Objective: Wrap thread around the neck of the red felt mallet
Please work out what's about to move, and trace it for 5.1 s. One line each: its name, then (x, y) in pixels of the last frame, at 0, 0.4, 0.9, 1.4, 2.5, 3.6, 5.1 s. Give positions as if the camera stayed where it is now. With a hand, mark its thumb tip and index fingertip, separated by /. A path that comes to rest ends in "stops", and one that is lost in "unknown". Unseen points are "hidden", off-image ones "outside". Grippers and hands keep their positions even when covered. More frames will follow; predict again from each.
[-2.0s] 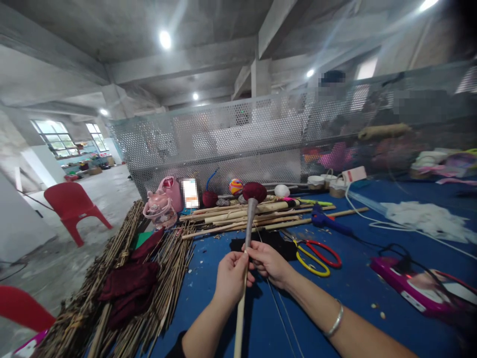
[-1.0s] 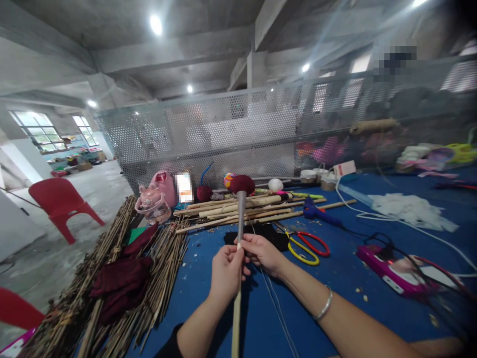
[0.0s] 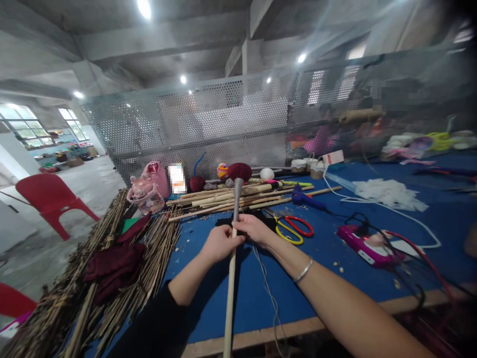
thin gray thread: (265, 278) (265, 282) (266, 287) (265, 286) (265, 287) (262, 279) (262, 269)
left hand: (244, 237)/(235, 240) (243, 241)/(234, 242) (241, 240)/(232, 243) (240, 239)/(233, 243) (240, 241)/(231, 244) (231, 232)/(232, 239) (234, 227)/(233, 239)

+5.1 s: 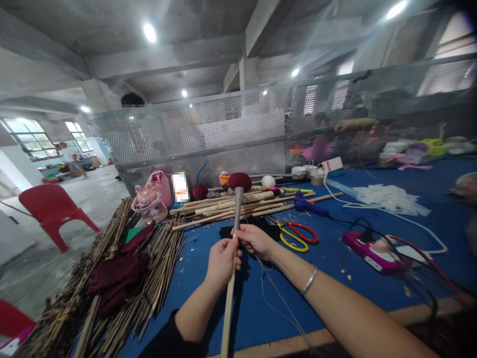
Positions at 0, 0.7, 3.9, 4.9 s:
red felt mallet with wooden handle: (235, 240) (224, 239) (216, 253) (221, 239)
thin gray thread: (268, 278) (271, 280) (264, 300) (268, 283)
left hand: (238, 235)/(238, 247) (228, 232)/(228, 235) (223, 235)/(222, 245) (228, 235)/(224, 239)
right hand: (234, 231)/(236, 236) (234, 232)/(233, 234) (322, 335)/(321, 318) (224, 232)/(229, 236)

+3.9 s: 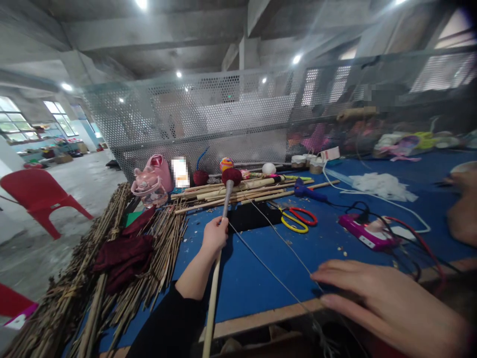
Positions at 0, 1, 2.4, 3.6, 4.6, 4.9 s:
red felt mallet with wooden handle: (222, 234) (227, 221) (236, 220) (237, 224) (237, 222) (237, 219)
thin gray thread: (273, 273) (274, 260) (283, 263) stops
left hand: (229, 218)/(228, 226) (235, 217)/(229, 221) (241, 220)/(244, 224) (246, 223)/(237, 229) (243, 219)/(241, 227) (244, 219)/(238, 228)
right hand: (330, 299)/(327, 286) (231, 214)/(235, 218) (238, 212)/(237, 216) (234, 214)/(239, 218) (236, 212)/(239, 216) (236, 211)/(238, 215)

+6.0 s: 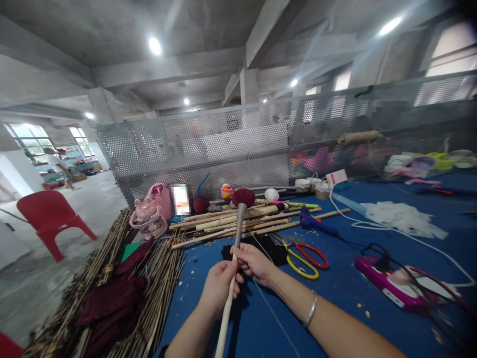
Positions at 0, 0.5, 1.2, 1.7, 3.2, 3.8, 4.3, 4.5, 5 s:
red felt mallet with wooden handle: (236, 256) (236, 256) (237, 258) (236, 253) (232, 276) (222, 280) (229, 281) stops
thin gray thread: (271, 310) (272, 313) (274, 316) (277, 317) (290, 348) (293, 357) (290, 354) stops
left hand: (239, 259)/(238, 271) (240, 260)/(237, 274) (239, 260)/(240, 272) (237, 259)/(238, 269) (226, 257)/(231, 274) (221, 217)/(221, 223) (231, 242)/(232, 243) (230, 250)/(235, 253) (233, 253)/(228, 243)
right hand: (232, 249)/(234, 255) (231, 251)/(235, 256) (232, 253)/(235, 255) (236, 254)/(233, 254) (231, 262)/(237, 266) (222, 287)/(227, 290) (227, 283)/(232, 288) (230, 275)/(234, 283) (229, 275)/(237, 282)

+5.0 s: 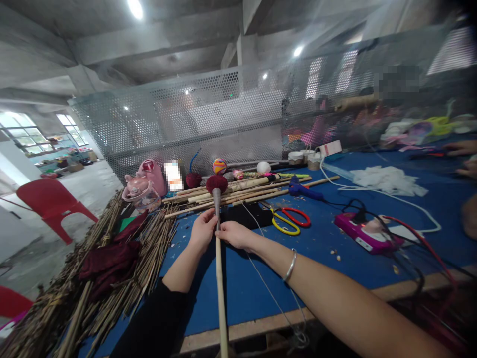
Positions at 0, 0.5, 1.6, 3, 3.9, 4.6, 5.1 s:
red felt mallet with wooden handle: (218, 241) (218, 239) (218, 236) (224, 232) (229, 236) stops
thin gray thread: (266, 287) (266, 287) (264, 283) (268, 275) (271, 281) stops
left hand: (220, 216)/(217, 209) (220, 198)/(220, 197) unknown
right hand: (216, 234)/(223, 239) (216, 235)/(223, 239) (217, 238)/(220, 241) (221, 229)/(228, 231) (225, 226)/(231, 232) stops

